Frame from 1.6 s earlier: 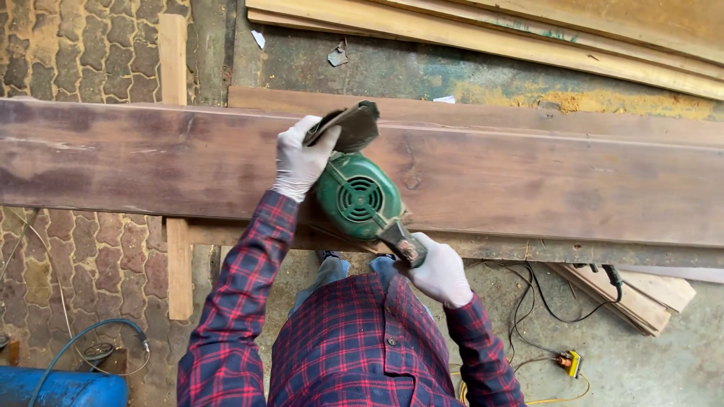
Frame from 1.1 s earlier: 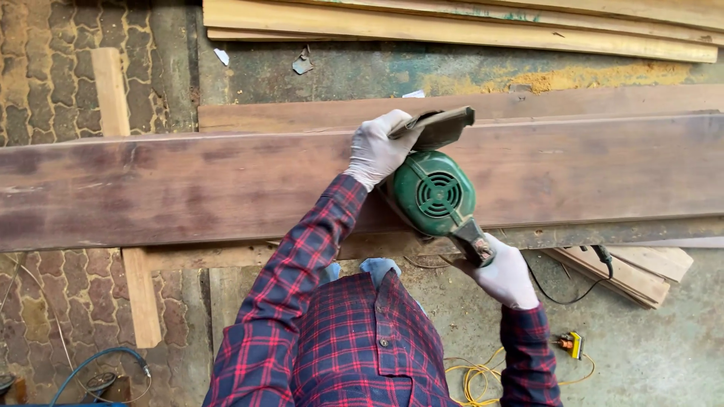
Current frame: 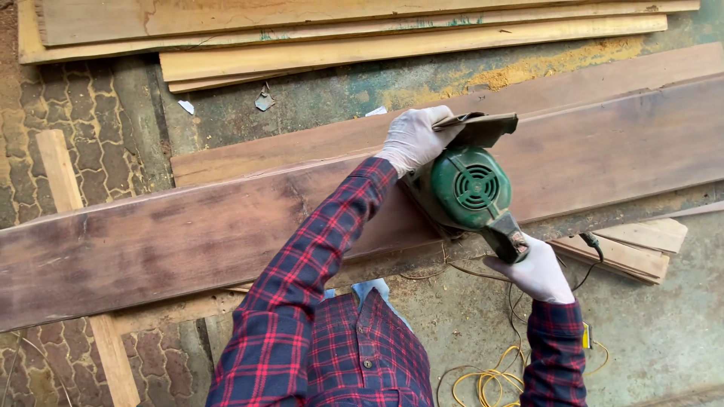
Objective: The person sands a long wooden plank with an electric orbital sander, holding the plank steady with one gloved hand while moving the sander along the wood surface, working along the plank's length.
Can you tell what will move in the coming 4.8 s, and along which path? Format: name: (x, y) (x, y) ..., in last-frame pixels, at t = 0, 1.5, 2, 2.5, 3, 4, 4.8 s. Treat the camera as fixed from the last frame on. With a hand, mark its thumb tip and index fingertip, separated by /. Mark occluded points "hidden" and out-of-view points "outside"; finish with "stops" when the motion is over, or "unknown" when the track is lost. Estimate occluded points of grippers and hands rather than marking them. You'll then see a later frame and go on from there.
green electric sander: (471, 187) (424, 165) (511, 168) (549, 174) (486, 175) (293, 215) (202, 272)
left hand: (462, 125)/(455, 124) (415, 97)/(407, 95) (512, 99)/(503, 99) (553, 108)/(536, 109) (486, 105)/(476, 106) (264, 155)/(259, 147) (132, 239)/(132, 241)
right hand: (487, 259)/(496, 239) (448, 243)/(463, 214) (521, 249)/(535, 236) (552, 252)/(560, 234) (494, 254)/(504, 246) (336, 287)/(346, 256) (283, 296)/(279, 264)

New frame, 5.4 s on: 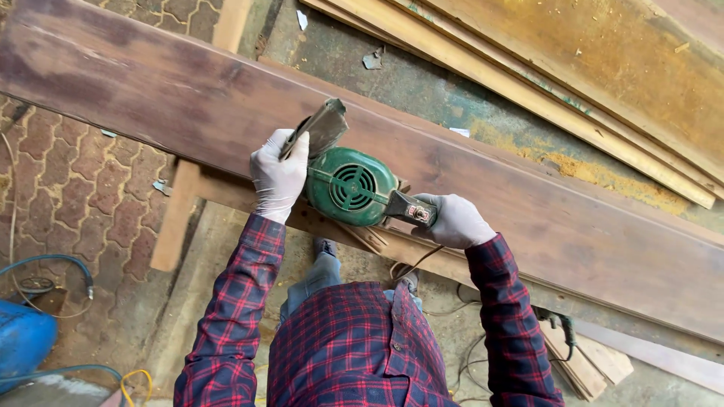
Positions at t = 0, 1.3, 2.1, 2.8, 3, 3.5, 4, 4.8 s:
green electric sander: (351, 187) (558, 242) (685, 287) outside outside outside (690, 245) (584, 211)
left hand: (304, 134)/(299, 139) (534, 198)/(524, 197) (669, 236)/(663, 234) outside outside outside (694, 182)/(680, 178) (576, 151)/(563, 150)
right hand: (415, 235)/(410, 202) (601, 291)/(603, 260) (718, 344)/(719, 314) outside outside outside (709, 320)/(715, 296) (624, 281)/(625, 251)

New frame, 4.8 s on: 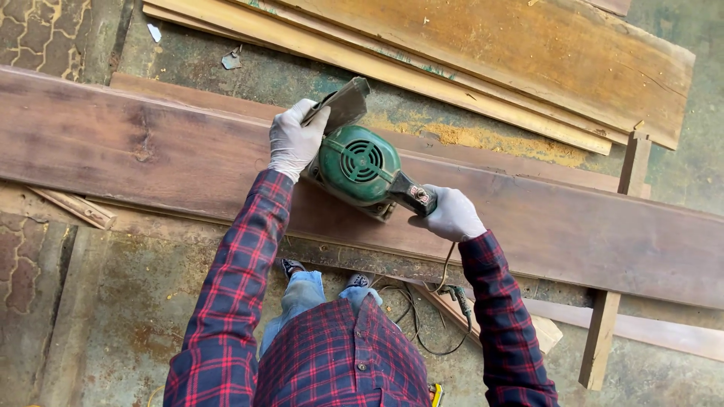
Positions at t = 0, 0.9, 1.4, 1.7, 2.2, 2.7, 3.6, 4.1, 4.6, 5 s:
green electric sander: (359, 164) (474, 187) (548, 213) (563, 223) (506, 236) (457, 224) (569, 213) (595, 208) (573, 198) (506, 179)
left hand: (327, 109)/(320, 110) (465, 128)/(453, 128) (536, 159)/(529, 158) (549, 175)/(543, 168) (488, 190)/(485, 181) (438, 168)/(430, 170) (558, 162)/(551, 156) (585, 157)/(577, 153) (561, 153)/(555, 141) (490, 130)/(480, 126)
right hand: (411, 222)/(414, 194) (502, 252)/(510, 225) (565, 275)/(575, 253) (579, 280)/(584, 257) (534, 291)/(541, 258) (493, 280)/(499, 248) (584, 270)/(594, 247) (608, 267)/(614, 246) (588, 257)/(595, 242) (531, 237)/(538, 221)

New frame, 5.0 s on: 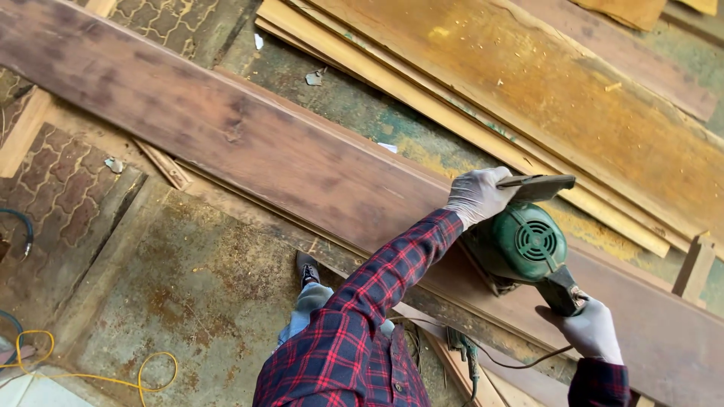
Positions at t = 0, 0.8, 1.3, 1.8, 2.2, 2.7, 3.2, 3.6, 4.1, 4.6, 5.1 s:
green electric sander: (527, 241) (398, 165) (365, 139) (325, 120) (292, 109) (299, 111) (359, 130) (402, 152) (475, 188) (523, 217) (540, 226)
left hand: (520, 186)/(512, 181) (367, 114)/(363, 118) (330, 89)/(324, 95) (290, 71)/(287, 76) (253, 58)/(251, 68) (261, 63)/(257, 72) (324, 83)/(318, 89) (369, 105)/(364, 108) (439, 145)/(435, 139) (489, 178)/(478, 169) (504, 187)/(492, 181)
right hand: (541, 310)/(554, 297) (434, 227)/(449, 215) (408, 197)/(423, 187) (373, 177)/(388, 163) (347, 164)/(363, 153) (355, 166)/(370, 157) (407, 187)/(421, 178) (446, 209)/(461, 200) (510, 245)/(520, 233) (555, 274)/(562, 255) (574, 281)/(578, 263)

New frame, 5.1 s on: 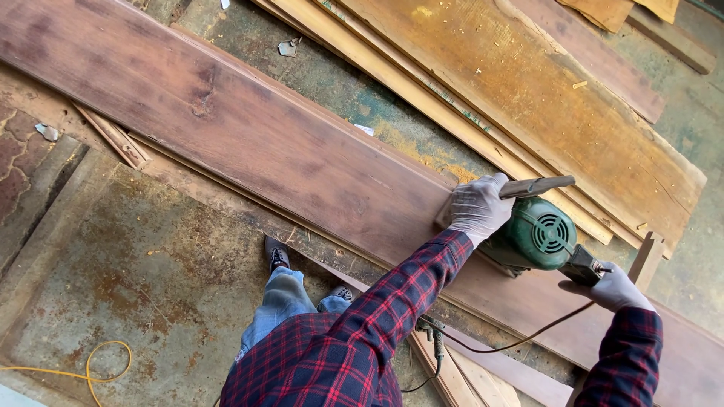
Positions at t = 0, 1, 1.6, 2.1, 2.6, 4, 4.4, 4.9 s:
green electric sander: (539, 233) (466, 184) (402, 142) (335, 101) (241, 60) (236, 58) (288, 88) (366, 137)
left hand: (514, 194)/(501, 187) (438, 138)/(431, 136) (367, 90)/(361, 96) (297, 43)/(293, 50) outside/(195, 11) outside/(189, 2) (252, 22)/(249, 29) (338, 76)/(332, 81)
right hand: (563, 286)/(565, 269) (496, 240)/(507, 226) (439, 201)/(451, 189) (381, 167)/(395, 157) (302, 129)/(319, 119) (295, 131)/(311, 124) (340, 159)/(356, 151) (408, 206)/(423, 198)

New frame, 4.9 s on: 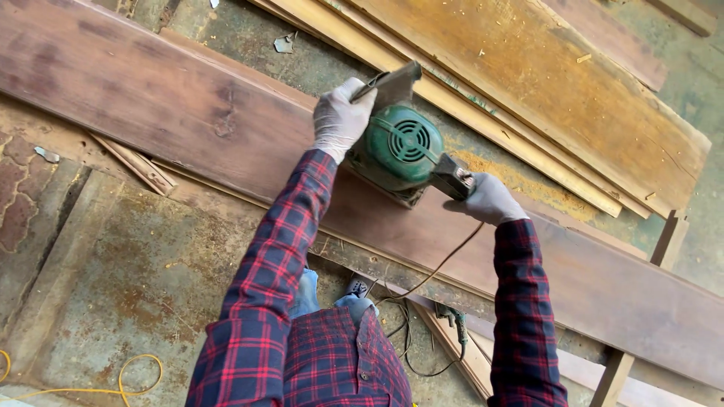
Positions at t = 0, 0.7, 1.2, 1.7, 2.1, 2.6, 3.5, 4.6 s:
green electric sander: (403, 145) (551, 219) (573, 247) (538, 241) (478, 221) (386, 182) (235, 149) (338, 234)
left hand: (374, 88)/(367, 93) (527, 179)/(517, 171) (546, 216)/(536, 208) (511, 204)/(503, 197) (449, 175)/(440, 173) (348, 130)/(343, 137) (183, 91)/(185, 101) (295, 182)/(290, 187)
right hand: (448, 208)/(460, 198) (577, 275)/(581, 259) (598, 295)/(595, 276) (564, 290)/(568, 274) (509, 273)/(514, 255) (426, 235)/(436, 220) (296, 207)/(304, 183) (388, 279)/(392, 248)

